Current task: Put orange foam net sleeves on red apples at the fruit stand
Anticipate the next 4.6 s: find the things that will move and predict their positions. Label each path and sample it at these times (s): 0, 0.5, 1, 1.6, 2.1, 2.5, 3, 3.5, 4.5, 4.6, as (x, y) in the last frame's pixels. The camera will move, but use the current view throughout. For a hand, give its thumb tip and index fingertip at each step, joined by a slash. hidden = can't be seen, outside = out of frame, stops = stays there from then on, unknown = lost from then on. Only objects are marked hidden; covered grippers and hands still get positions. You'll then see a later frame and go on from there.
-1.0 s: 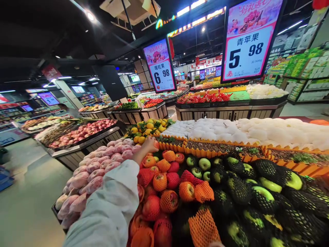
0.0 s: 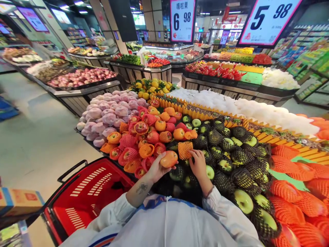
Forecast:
red-yellow apple: (169, 159) (172, 160) (169, 157) (172, 163) (173, 158) (182, 160) (184, 168) (183, 165) (191, 159) (191, 159)
orange foam net sleeve: (185, 150) (182, 155) (182, 160) (191, 169) (187, 172) (191, 171) (194, 172) (185, 163) (190, 158) (190, 157)
left hand: (167, 152)/(174, 156) (175, 159)/(176, 149) (166, 150)/(172, 152) (168, 156)/(181, 160) (171, 151)/(178, 154) (185, 157)/(184, 155) (189, 173)/(189, 166) (180, 157)/(184, 159) (188, 157)/(183, 158) (186, 154)/(181, 157)
right hand: (191, 158)/(187, 151) (190, 159)/(184, 157) (191, 160)/(188, 158) (201, 161)/(188, 157) (196, 164)/(196, 164) (189, 163)/(191, 163) (192, 161)/(193, 162) (193, 165)/(188, 155) (189, 162)/(190, 150) (191, 162)/(189, 150)

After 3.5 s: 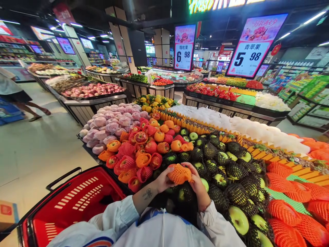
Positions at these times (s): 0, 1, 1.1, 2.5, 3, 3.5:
red-yellow apple: (178, 175) (185, 170) (185, 169) (188, 165) (186, 168) (183, 172)
orange foam net sleeve: (180, 175) (186, 170) (186, 170) (188, 165) (186, 168) (183, 173)
left hand: (175, 166)/(179, 169) (182, 166)/(177, 168) (181, 163)/(176, 167) (180, 181)/(181, 174) (182, 173)/(182, 170) (178, 183)/(180, 158)
right hand: (186, 175)/(183, 165) (184, 172)/(185, 160) (185, 172)/(185, 160) (191, 170)/(194, 157) (191, 172)/(191, 161) (190, 178)/(188, 163)

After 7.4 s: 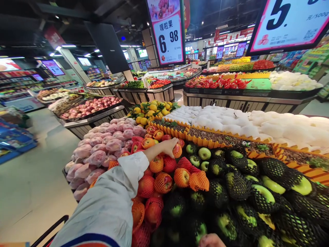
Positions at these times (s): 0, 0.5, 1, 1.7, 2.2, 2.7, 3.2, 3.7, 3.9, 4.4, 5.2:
red-yellow apple: hidden hidden (168, 134) outside outside outside outside outside outside (196, 239) outside
orange foam net sleeve: (199, 181) (199, 181) (199, 181) (199, 181) (189, 180) (208, 223) outside (211, 239) outside outside (207, 242)
left hand: (174, 159)/(179, 144) (174, 138)/(172, 136) (169, 140)/(168, 132) (225, 246)/(222, 225) (187, 194)/(190, 189) outside/(197, 245) outside outside/(217, 236) outside/(217, 239) outside/(192, 217) (198, 243)/(205, 232)

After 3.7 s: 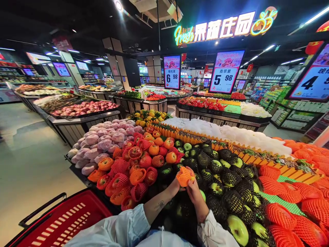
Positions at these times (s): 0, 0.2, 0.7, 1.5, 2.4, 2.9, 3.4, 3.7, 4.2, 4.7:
red-yellow apple: (185, 178) (186, 180) (177, 172) (183, 178) (185, 174) (182, 174) (173, 184) (173, 183) (178, 176) (178, 177)
orange foam net sleeve: (185, 176) (187, 178) (184, 181) (183, 180) (185, 174) (182, 175) (174, 184) (173, 184) (178, 177) (178, 177)
left hand: (187, 177)/(188, 176) (187, 178)/(188, 176) (183, 176)/(176, 166) (178, 171)/(182, 174) (180, 167)/(178, 171) (176, 166)/(176, 168) (172, 182)/(166, 176) (172, 175)/(169, 171) (173, 178)/(171, 172) (175, 190)/(177, 170)
right hand: (189, 180)/(188, 168) (190, 180)/(189, 167) (188, 176)/(185, 175) (188, 175)/(190, 173) (183, 179)/(184, 172) (178, 186)/(185, 167) (172, 199)/(176, 172) (172, 198)/(175, 172) (182, 185)/(184, 174) (185, 177)/(182, 175)

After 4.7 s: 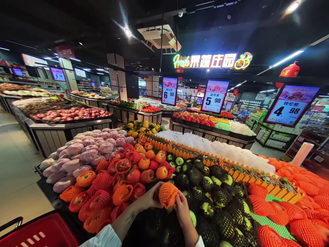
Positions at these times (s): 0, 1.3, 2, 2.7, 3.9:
red-yellow apple: (168, 195) (170, 199) (174, 194) (178, 195) (173, 201)
orange foam net sleeve: (168, 195) (170, 199) (174, 194) (178, 195) (175, 201)
left hand: (164, 210)/(168, 187) (162, 211)/(171, 190) (167, 196)/(167, 188) (172, 198)/(167, 196) (166, 216)/(173, 192)
right hand: (176, 195)/(172, 193) (173, 199)/(174, 194) (175, 196)/(174, 188) (180, 194)/(178, 191) (181, 199)/(171, 195)

